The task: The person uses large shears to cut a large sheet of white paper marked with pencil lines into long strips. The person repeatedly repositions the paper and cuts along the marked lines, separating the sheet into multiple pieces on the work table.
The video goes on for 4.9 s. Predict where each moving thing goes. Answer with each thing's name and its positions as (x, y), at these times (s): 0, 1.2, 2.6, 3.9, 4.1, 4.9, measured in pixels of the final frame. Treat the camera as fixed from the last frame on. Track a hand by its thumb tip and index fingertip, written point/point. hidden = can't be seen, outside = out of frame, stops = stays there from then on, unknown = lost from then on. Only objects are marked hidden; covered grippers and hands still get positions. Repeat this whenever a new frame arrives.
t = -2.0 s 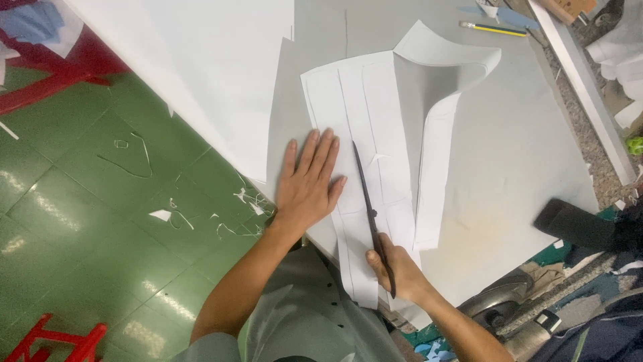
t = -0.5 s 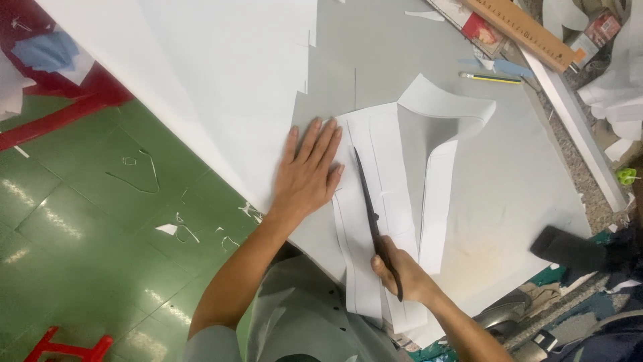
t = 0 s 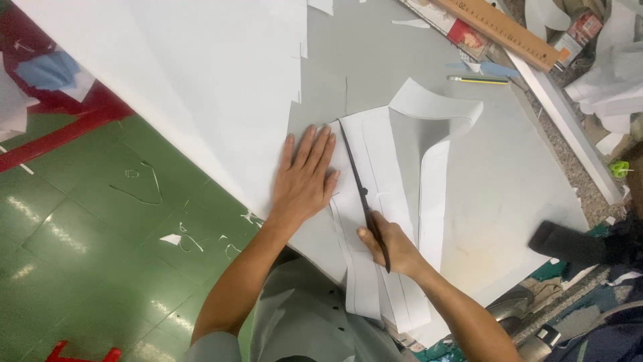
large black shears: (363, 193) (441, 201) (347, 292) (373, 314) (356, 302) (372, 244)
wide pencil-marked white paper piece: (370, 211) (397, 231) (425, 185) (412, 173) (393, 192) (442, 222)
tapered pencil-marked white paper strip: hidden (410, 284) outside stops
left hand: (339, 172)/(334, 136) (382, 250)/(403, 221) (360, 247)/(376, 216) (396, 207)/(414, 172) (373, 229)/(385, 189) (378, 197)/(398, 165)
right hand: (356, 225)/(365, 232) (425, 244)/(441, 235) (332, 324)/(312, 314) (353, 354)/(340, 330) (344, 343)/(327, 331) (361, 273)/(333, 266)

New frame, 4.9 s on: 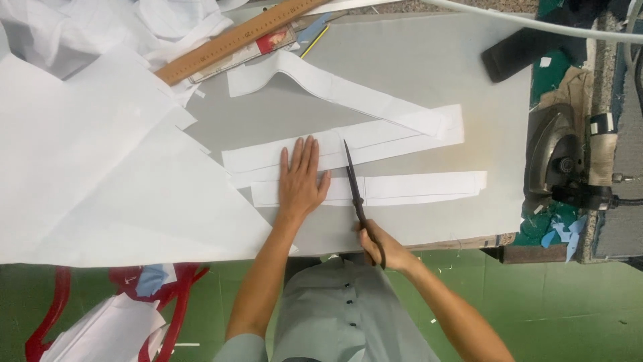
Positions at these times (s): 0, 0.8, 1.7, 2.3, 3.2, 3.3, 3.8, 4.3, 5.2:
large black shears: (358, 202) (354, 188) (424, 185) (486, 163) (384, 143) (385, 140) (387, 138) (458, 166) (455, 200)
plain white paper strip: (337, 93) (337, 93) (337, 93) (396, 109) (434, 91) stops
left hand: (330, 171)/(319, 142) (329, 170)/(317, 140) (333, 141)/(319, 113) (443, 120)/(430, 96) (369, 114)/(357, 86) (368, 115)/(357, 85) (369, 115)/(357, 86) (389, 145)/(390, 127) (364, 216)/(364, 230)
right hand: (360, 229)/(354, 239) (351, 212)/(352, 227) (419, 219)/(436, 208) (485, 202)/(485, 193) (391, 161)/(375, 178) (390, 158)/(374, 176) (388, 159)/(381, 181) (431, 192)/(443, 189) (476, 232)/(471, 221)

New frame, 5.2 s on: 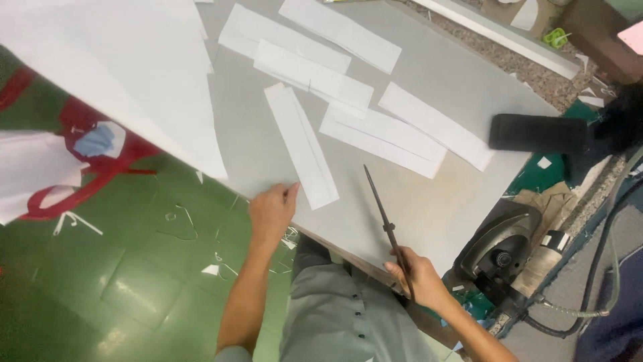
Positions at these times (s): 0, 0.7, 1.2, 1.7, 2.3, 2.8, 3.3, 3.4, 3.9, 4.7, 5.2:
large black shears: (389, 227) (387, 264) (358, 241) (356, 237) (358, 236) (351, 228) (342, 220) (341, 218) (341, 218) (328, 194) (326, 194)
tapered pencil-marked white paper strip: (301, 146) (290, 166) stops
left hand: (299, 183)/(292, 198) (314, 197)/(292, 172) (307, 196)/(291, 173) (306, 196)/(291, 173) (306, 195)/(292, 172) (306, 195)/(291, 172) (285, 163)/(271, 136) stops
right hand: (388, 265)/(391, 255) (398, 298)/(398, 296) (362, 278)/(369, 272) (361, 274)/(368, 271) (361, 271)/(371, 271) (355, 262)/(364, 263) (342, 254)/(353, 255) (342, 251)/(353, 253) (340, 246)/(353, 254) (323, 224)/(335, 224) (321, 224)/(333, 225)

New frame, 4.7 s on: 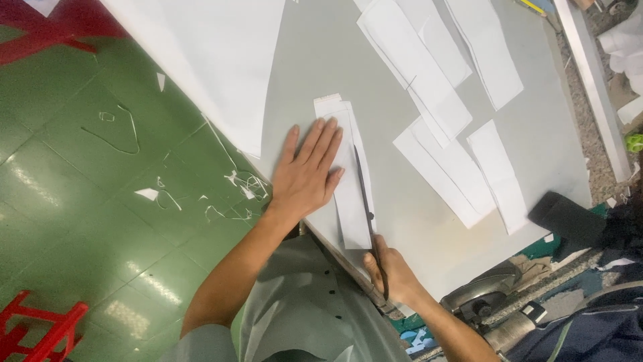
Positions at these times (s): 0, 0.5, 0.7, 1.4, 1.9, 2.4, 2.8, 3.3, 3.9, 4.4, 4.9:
large black shears: (370, 216) (370, 218) (367, 202) (365, 191) (363, 175) (453, 238) (442, 250) (428, 251) (418, 258) (393, 292) (371, 280)
wide pencil-marked white paper piece: (444, 172) (444, 172) (444, 172) (444, 172) (444, 172) (449, 180) (383, 198) (361, 158) (336, 179) (342, 176) (339, 169)
left hand: (345, 168)/(341, 128) (345, 168)/(341, 128) (344, 167)/(342, 128) (343, 168)/(341, 128) (354, 180)/(341, 130) (434, 183)/(457, 152) (379, 242)/(390, 212) (397, 223)/(366, 182) (370, 219)/(347, 187) (350, 216)/(343, 183) (344, 219)/(333, 185)
right hand: (363, 258)/(362, 246) (364, 260)/(361, 250) (361, 238)/(365, 234) (359, 222)/(366, 222) (361, 207)/(367, 208) (423, 265)/(425, 258) (416, 280)/(417, 271) (404, 285)/(408, 274) (401, 297)/(402, 277) (391, 334)/(393, 324) (373, 324)/(371, 315)

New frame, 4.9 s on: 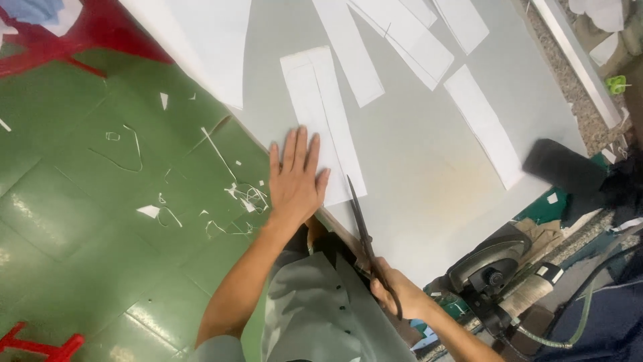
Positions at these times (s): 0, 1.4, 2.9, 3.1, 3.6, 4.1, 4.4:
large black shears: (366, 240) (361, 234) (361, 228) (360, 227) (355, 207) (355, 205) (353, 201)
left hand: (329, 168)/(316, 134) (327, 165)/(317, 133) (326, 164)/(317, 133) (326, 165)/(317, 133) (326, 165)/(315, 133) (320, 123)/(313, 84) (320, 121)/(313, 82)
right hand: (370, 282)/(369, 280) (362, 270)/(365, 272) (359, 263)/(366, 267) (358, 263)/(363, 267) (356, 245)/(356, 247) (352, 241)/(358, 245) (351, 237)/(357, 243)

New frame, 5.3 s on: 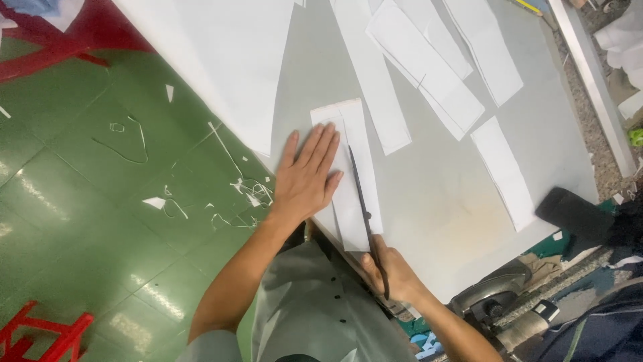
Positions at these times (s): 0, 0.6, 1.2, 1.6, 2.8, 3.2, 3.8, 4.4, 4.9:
large black shears: (367, 216) (365, 217) (360, 192) (361, 189) (477, 179) (484, 182) (335, 146) (451, 143) (397, 286)
white paper strip with crossed pencil lines: (425, 69) (425, 69) (425, 69) (425, 69) (413, 86) (365, 163) (325, 237) (315, 205) (341, 174)
left hand: (343, 172)/(338, 133) (343, 171)/(339, 132) (342, 170)/(340, 133) (343, 170)/(340, 132) (430, 113)/(441, 84) (396, 195)/(366, 198) (326, 238)/(343, 225) (324, 189)/(315, 186) (360, 209)/(351, 170)
right hand: (361, 258)/(362, 252) (361, 254)/(362, 256) (355, 224)/(361, 222) (356, 220)/(362, 221) (443, 202)/(457, 206) (450, 207)/(461, 209) (356, 173)/(364, 150) (427, 190)/(446, 182) (400, 327)/(399, 318)

